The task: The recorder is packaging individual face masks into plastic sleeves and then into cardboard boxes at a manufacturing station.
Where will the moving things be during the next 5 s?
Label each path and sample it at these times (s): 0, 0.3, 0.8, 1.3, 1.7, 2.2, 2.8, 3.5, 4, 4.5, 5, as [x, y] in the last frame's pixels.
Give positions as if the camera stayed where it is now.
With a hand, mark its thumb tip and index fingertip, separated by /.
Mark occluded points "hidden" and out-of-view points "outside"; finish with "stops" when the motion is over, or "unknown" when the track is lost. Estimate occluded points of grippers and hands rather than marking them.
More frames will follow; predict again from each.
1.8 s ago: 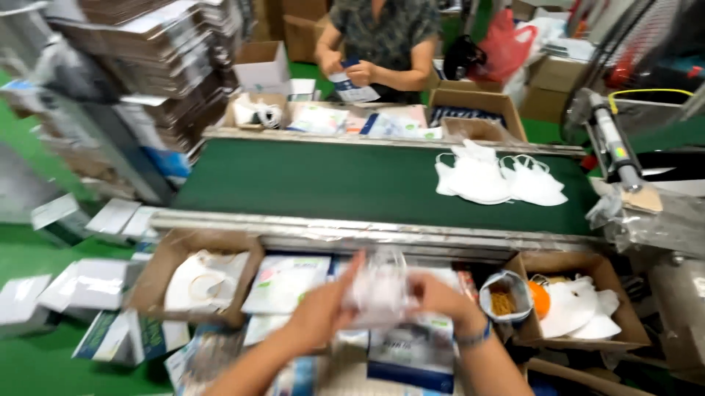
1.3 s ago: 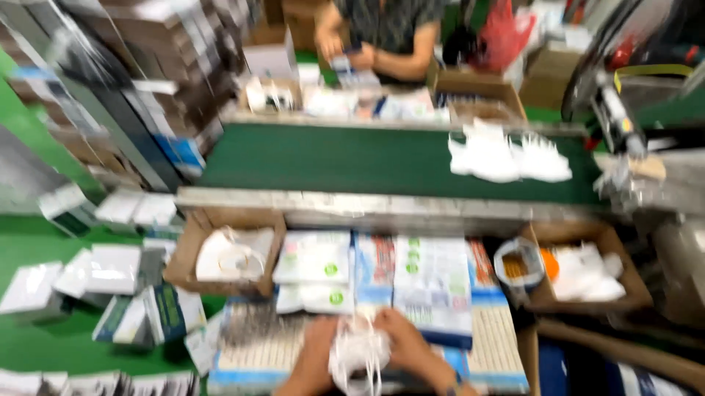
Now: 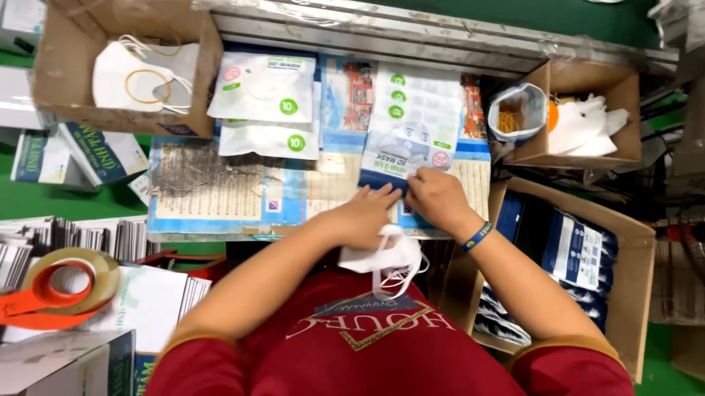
stack of white face masks: [381, 256] [386, 259] [376, 246] [306, 198] [356, 229] [389, 189] hidden hidden hidden hidden hidden
blue and white plastic mask sleeve: [403, 163] [412, 158] [402, 157] [408, 166] [410, 174] [413, 185] [409, 272] [364, 247] [275, 91] [269, 83] [269, 83]
left hand: [387, 251]/[386, 237] [393, 254]/[392, 238] [337, 222]/[358, 189] [299, 192]/[316, 162] [347, 216]/[370, 193] [371, 212]/[380, 196] [406, 281]/[407, 270] [351, 213]/[342, 206] [291, 155]/[295, 96] [285, 135]/[271, 81] outside
right hand: [412, 190]/[413, 184] [408, 172]/[400, 160] [422, 166]/[407, 155] [426, 175]/[411, 154] [404, 194]/[394, 175] [382, 217]/[377, 187] [408, 273]/[400, 242] [401, 210]/[399, 210] [307, 165]/[327, 111] [440, 14]/outside outside

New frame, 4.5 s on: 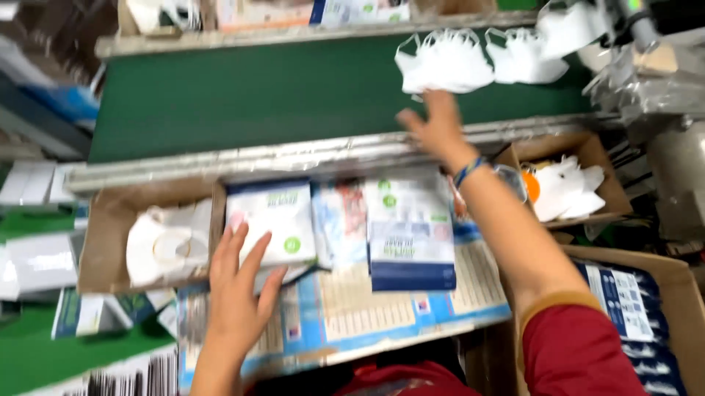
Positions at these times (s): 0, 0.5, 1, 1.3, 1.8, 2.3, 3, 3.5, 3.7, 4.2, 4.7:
stack of white face masks: [444, 65] [343, 102] [373, 231] [361, 312] [393, 352] [414, 339] [394, 284] [389, 265] hidden hidden hidden
blue and white plastic mask sleeve: [412, 255] [412, 255] [412, 255] [412, 255] [412, 255] [408, 251] [434, 284] [418, 269] [394, 326] [414, 371] [386, 351]
left hand: [286, 271]/[266, 232] [337, 112]/[307, 119] [365, 245]/[340, 194] [351, 335]/[331, 283] [358, 360]/[350, 312] [422, 330]/[421, 292] [387, 286]/[394, 261] [381, 282]/[382, 268] [382, 315]/[392, 289] [395, 360]/[387, 341] [355, 335]/[341, 332]
right hand: [401, 124]/[414, 97] [365, 120]/[381, 100] [392, 230]/[381, 208] [361, 326]/[361, 300] [396, 350]/[375, 321] [418, 265]/[424, 263] [419, 254]/[412, 247] [385, 296]/[384, 263] [391, 339]/[377, 308] [413, 353]/[408, 342] [401, 307]/[400, 303]

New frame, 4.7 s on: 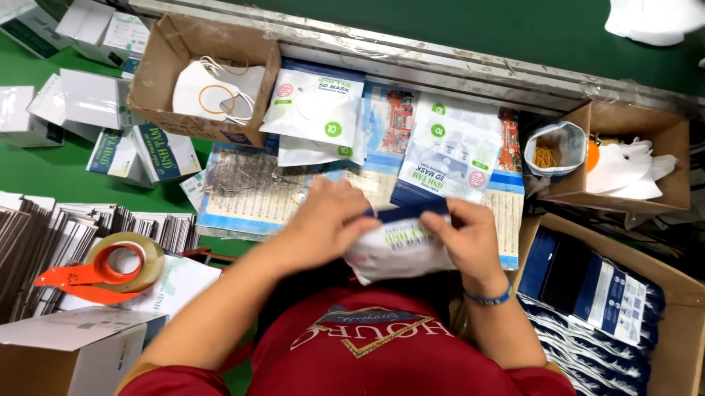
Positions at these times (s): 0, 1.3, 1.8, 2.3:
blue and white plastic mask sleeve: [401, 242] [365, 209] [335, 172] [312, 199]
pile of filled mask packs: [319, 151] [345, 170] [331, 122] [291, 133]
left hand: [373, 225]/[360, 220] [321, 218]/[295, 142] [323, 197]/[308, 169] [300, 217]/[294, 187]
right hand: [422, 219]/[422, 217] [367, 167]/[374, 125] [356, 206]/[362, 158] [335, 235]/[332, 191]

